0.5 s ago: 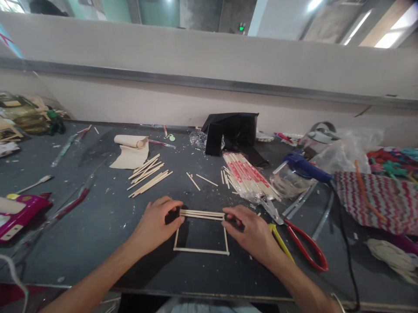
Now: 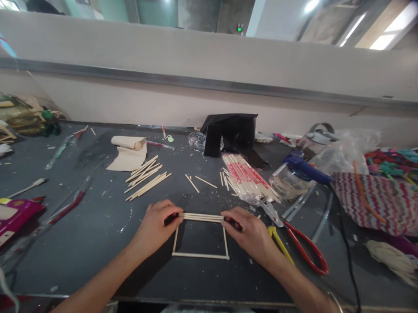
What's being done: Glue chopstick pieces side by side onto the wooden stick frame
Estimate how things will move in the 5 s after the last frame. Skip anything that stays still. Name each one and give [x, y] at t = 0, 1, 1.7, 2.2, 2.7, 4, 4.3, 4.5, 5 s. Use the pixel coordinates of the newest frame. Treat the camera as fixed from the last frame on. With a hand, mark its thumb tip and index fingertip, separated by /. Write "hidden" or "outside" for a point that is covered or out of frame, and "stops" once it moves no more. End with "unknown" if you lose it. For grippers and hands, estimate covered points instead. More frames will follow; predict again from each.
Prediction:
left hand: [181, 216]/[184, 216] [174, 216]/[179, 213] [180, 216]/[183, 214] [180, 214]/[183, 216] [175, 227]/[180, 221] [175, 227]/[181, 220] [174, 223]/[180, 224] [174, 220]/[172, 227] [180, 189]/[169, 205]
right hand: [226, 221]/[221, 218] [231, 217]/[225, 214] [228, 219]/[222, 218] [226, 218]/[221, 221] [234, 230]/[226, 219] [231, 232]/[222, 221] [230, 226]/[225, 225] [229, 221]/[230, 228] [236, 202]/[244, 220]

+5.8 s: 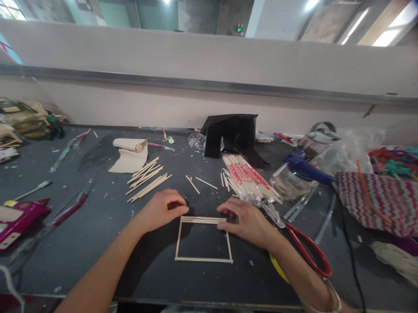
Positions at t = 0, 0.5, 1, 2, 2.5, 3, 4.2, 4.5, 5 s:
rectangular wooden stick frame: [203, 240] [203, 239] [204, 239] [203, 239] [204, 240] [204, 240] [204, 232] stops
wooden chopstick piece: [203, 222] [203, 222] [203, 222] [203, 221] [203, 221] [203, 221] [203, 215] stops
left hand: [188, 208]/[187, 209] [190, 221]/[188, 218] [190, 221]/[186, 219] [173, 182]/[176, 179] [184, 212]/[187, 211] [185, 215]/[184, 217] [183, 208]/[184, 213] [181, 208]/[182, 213] [187, 204]/[186, 207]
right hand: [220, 223]/[219, 214] [221, 224]/[220, 219] [220, 224]/[222, 223] [219, 215]/[220, 215] [218, 224]/[216, 218] [218, 223]/[218, 221] [219, 215]/[219, 218] stops

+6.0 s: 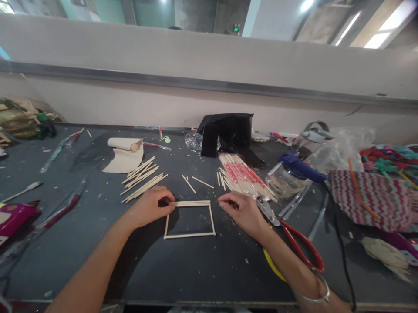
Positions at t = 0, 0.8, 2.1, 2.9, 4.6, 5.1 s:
rectangular wooden stick frame: [189, 219] [198, 223] [197, 223] [201, 223] [201, 228] [201, 229]
wooden chopstick piece: [190, 205] [197, 207] [198, 206] [200, 207] [200, 213] [194, 213]
left hand: [175, 205]/[173, 205] [181, 209]/[181, 210] [181, 206]/[182, 206] [183, 210]/[184, 209] [178, 207]/[185, 210] [175, 207]/[181, 212]
right hand: [222, 202]/[218, 203] [220, 205]/[219, 209] [220, 204]/[220, 211] [242, 187]/[245, 196] [264, 271]/[250, 259] [196, 215]/[198, 217]

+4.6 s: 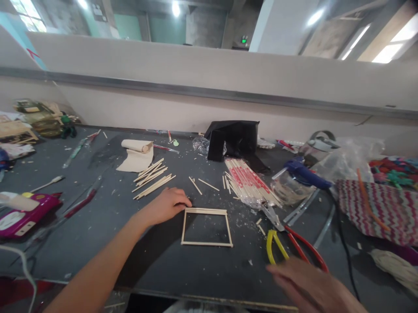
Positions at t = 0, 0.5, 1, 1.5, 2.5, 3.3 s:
left hand: [185, 206]/[192, 209] [182, 206]/[188, 211] [181, 205]/[185, 210] [168, 186]/[166, 194] [213, 216]/[222, 195] [205, 220]/[219, 221]
right hand: [268, 272]/[254, 258] [202, 215]/[204, 217] [202, 212]/[203, 216] [202, 212]/[203, 215] [218, 204]/[223, 176] [211, 208]/[209, 198]

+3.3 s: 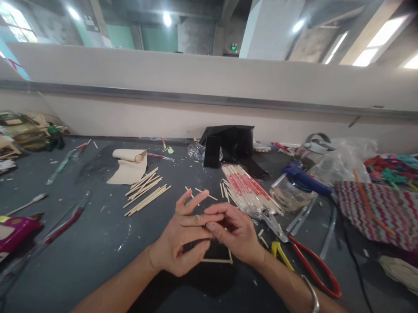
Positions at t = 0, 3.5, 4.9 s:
blue hot glue gun: [304, 179] [304, 179] [315, 212]
left hand: [203, 240]/[219, 241] [143, 203]/[142, 210] [170, 207]/[168, 191]
right hand: [209, 226]/[206, 215] [289, 260]/[280, 251] [326, 212]/[302, 211]

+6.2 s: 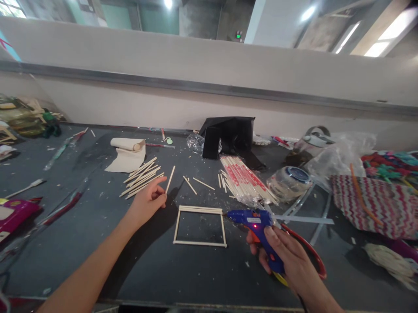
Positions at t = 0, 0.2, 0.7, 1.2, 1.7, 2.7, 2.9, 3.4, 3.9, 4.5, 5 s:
blue hot glue gun: [257, 225] [256, 225] [255, 224] [255, 223] [255, 223] [258, 223] [255, 224] [261, 221] [202, 213] stops
right hand: [263, 228]/[253, 240] [262, 227]/[253, 240] [260, 227]/[251, 239] [260, 226]/[251, 238] [259, 225]/[252, 239] [263, 225]/[257, 241] [260, 227]/[255, 241] [269, 222]/[257, 238] [206, 213]/[205, 232] stops

